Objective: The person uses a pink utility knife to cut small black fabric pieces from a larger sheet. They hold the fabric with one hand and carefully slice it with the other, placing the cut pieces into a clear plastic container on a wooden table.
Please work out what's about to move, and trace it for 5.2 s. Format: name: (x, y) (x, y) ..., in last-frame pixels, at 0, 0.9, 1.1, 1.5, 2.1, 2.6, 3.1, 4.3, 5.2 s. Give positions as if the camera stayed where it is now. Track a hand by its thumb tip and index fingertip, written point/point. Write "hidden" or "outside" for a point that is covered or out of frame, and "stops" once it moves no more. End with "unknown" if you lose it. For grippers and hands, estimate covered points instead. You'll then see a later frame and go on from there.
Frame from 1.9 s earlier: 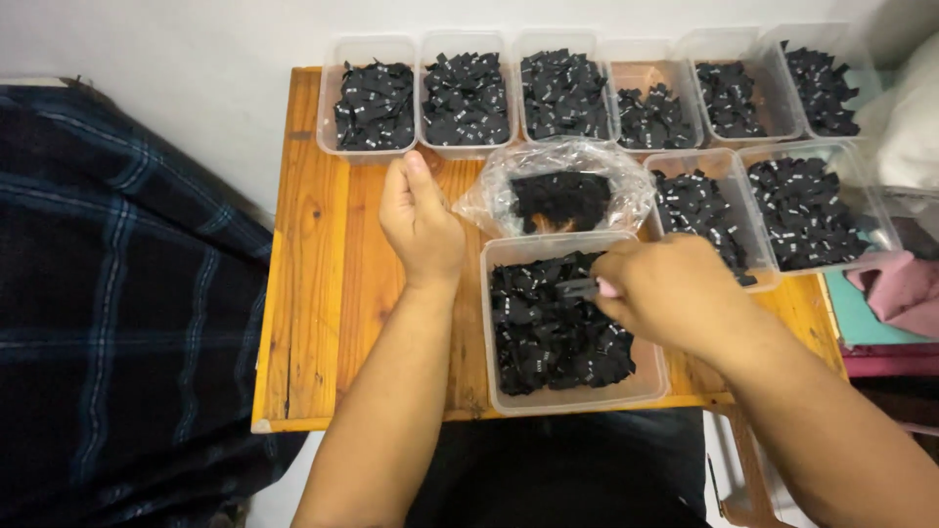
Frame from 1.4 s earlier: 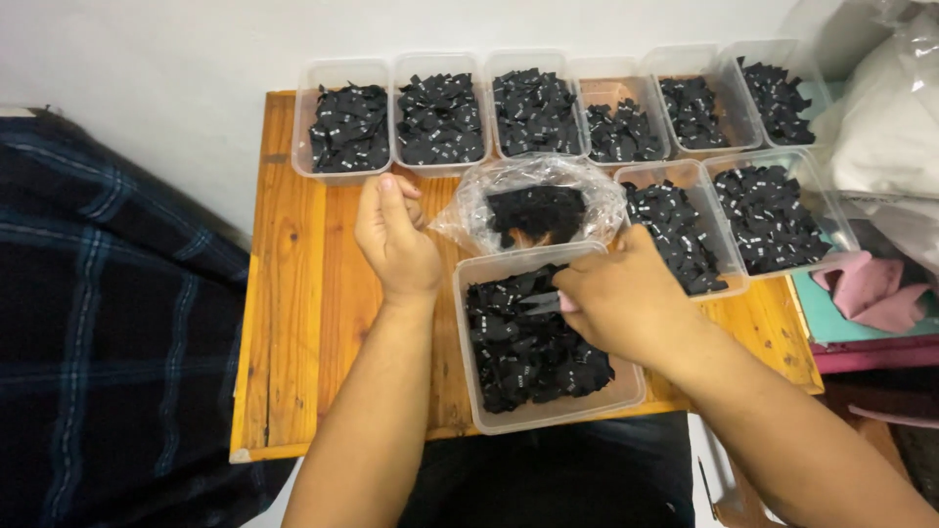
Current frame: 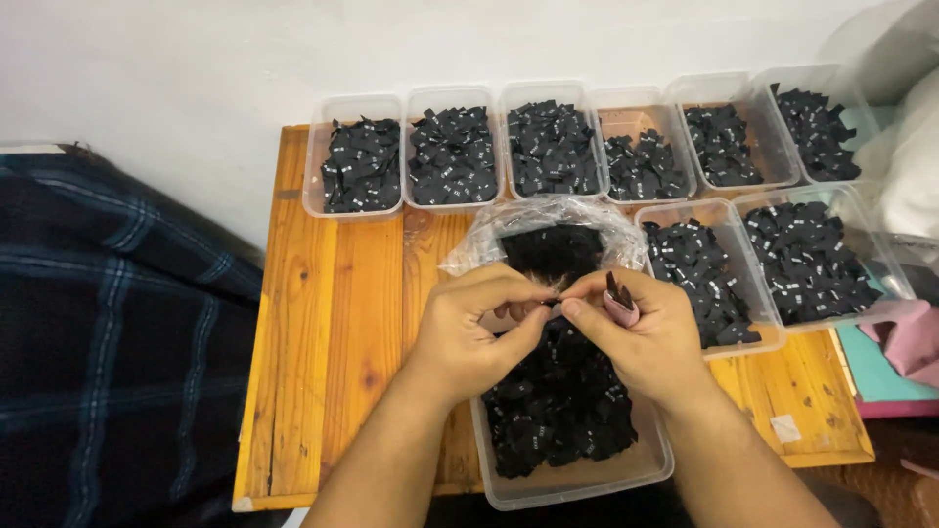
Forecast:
pink thread snips: (619, 304) (632, 287) (637, 286) (634, 292) (630, 295) (633, 294) (624, 302) (652, 282) (589, 305)
small black fabric label: (552, 302) (565, 291) (567, 288) (567, 295) (571, 297) (568, 292) stops
right hand: (565, 301)/(573, 289) (570, 286)/(573, 276) (582, 284)/(578, 279) (577, 289)/(578, 285) (576, 292)/(577, 286) (585, 294)/(577, 287) (566, 301)/(572, 289) (639, 284)/(600, 265) (586, 315)/(568, 290)

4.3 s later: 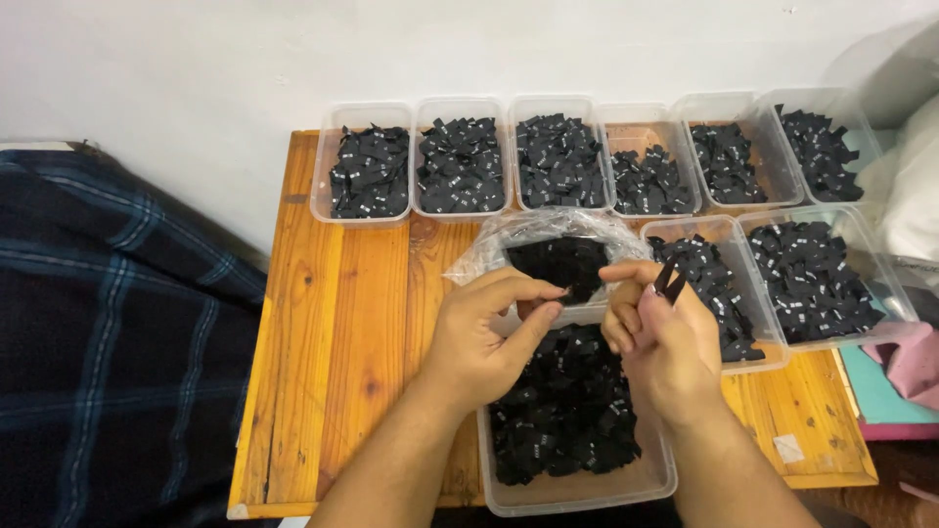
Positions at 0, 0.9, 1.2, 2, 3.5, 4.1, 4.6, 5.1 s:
pink thread snips: (660, 295) (596, 316) (595, 318) (596, 320) (639, 329) stops
small black fabric label: (566, 298) (573, 300) (572, 304) (572, 306) (583, 312) (571, 312) (582, 322) (584, 322)
left hand: (561, 301)/(565, 295) (567, 308)/(572, 299) (568, 311)/(574, 298) (567, 314)/(572, 302) (578, 320)/(582, 308) (578, 317)/(573, 307) (584, 335)/(581, 324) (581, 327)/(583, 324)
right hand: (647, 296)/(608, 276) (593, 326)/(575, 300) (592, 326)/(574, 301) (590, 329)/(570, 304) (597, 323)/(594, 311) (596, 321)/(597, 316) (595, 327)/(597, 320) (596, 328)/(597, 325)

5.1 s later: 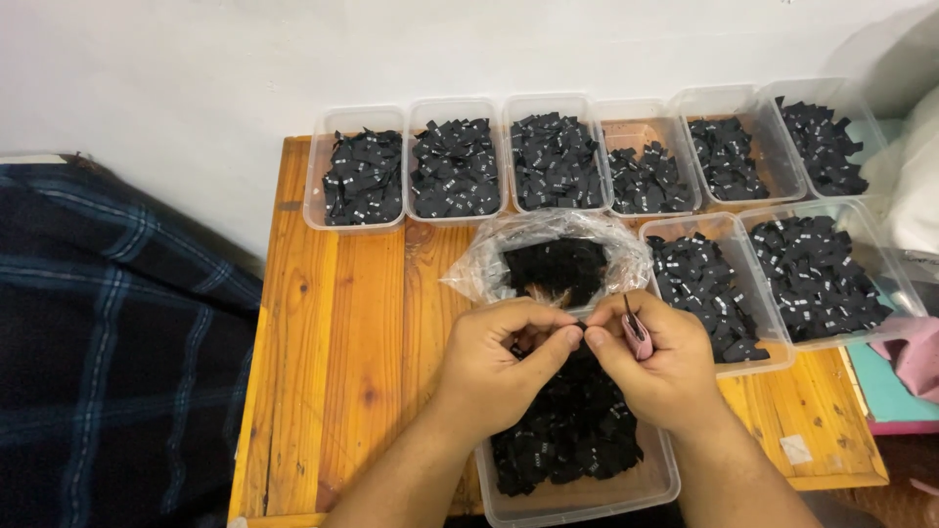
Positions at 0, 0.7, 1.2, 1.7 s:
pink thread snips: (635, 330) (633, 328) (641, 315) (648, 314)
left hand: (577, 332)/(579, 328) (572, 330)/(574, 326) (536, 303)/(562, 292) (560, 314)/(564, 296)
right hand: (594, 331)/(594, 328) (595, 330)/(590, 325) (603, 315)/(601, 318) (607, 312)/(609, 325)

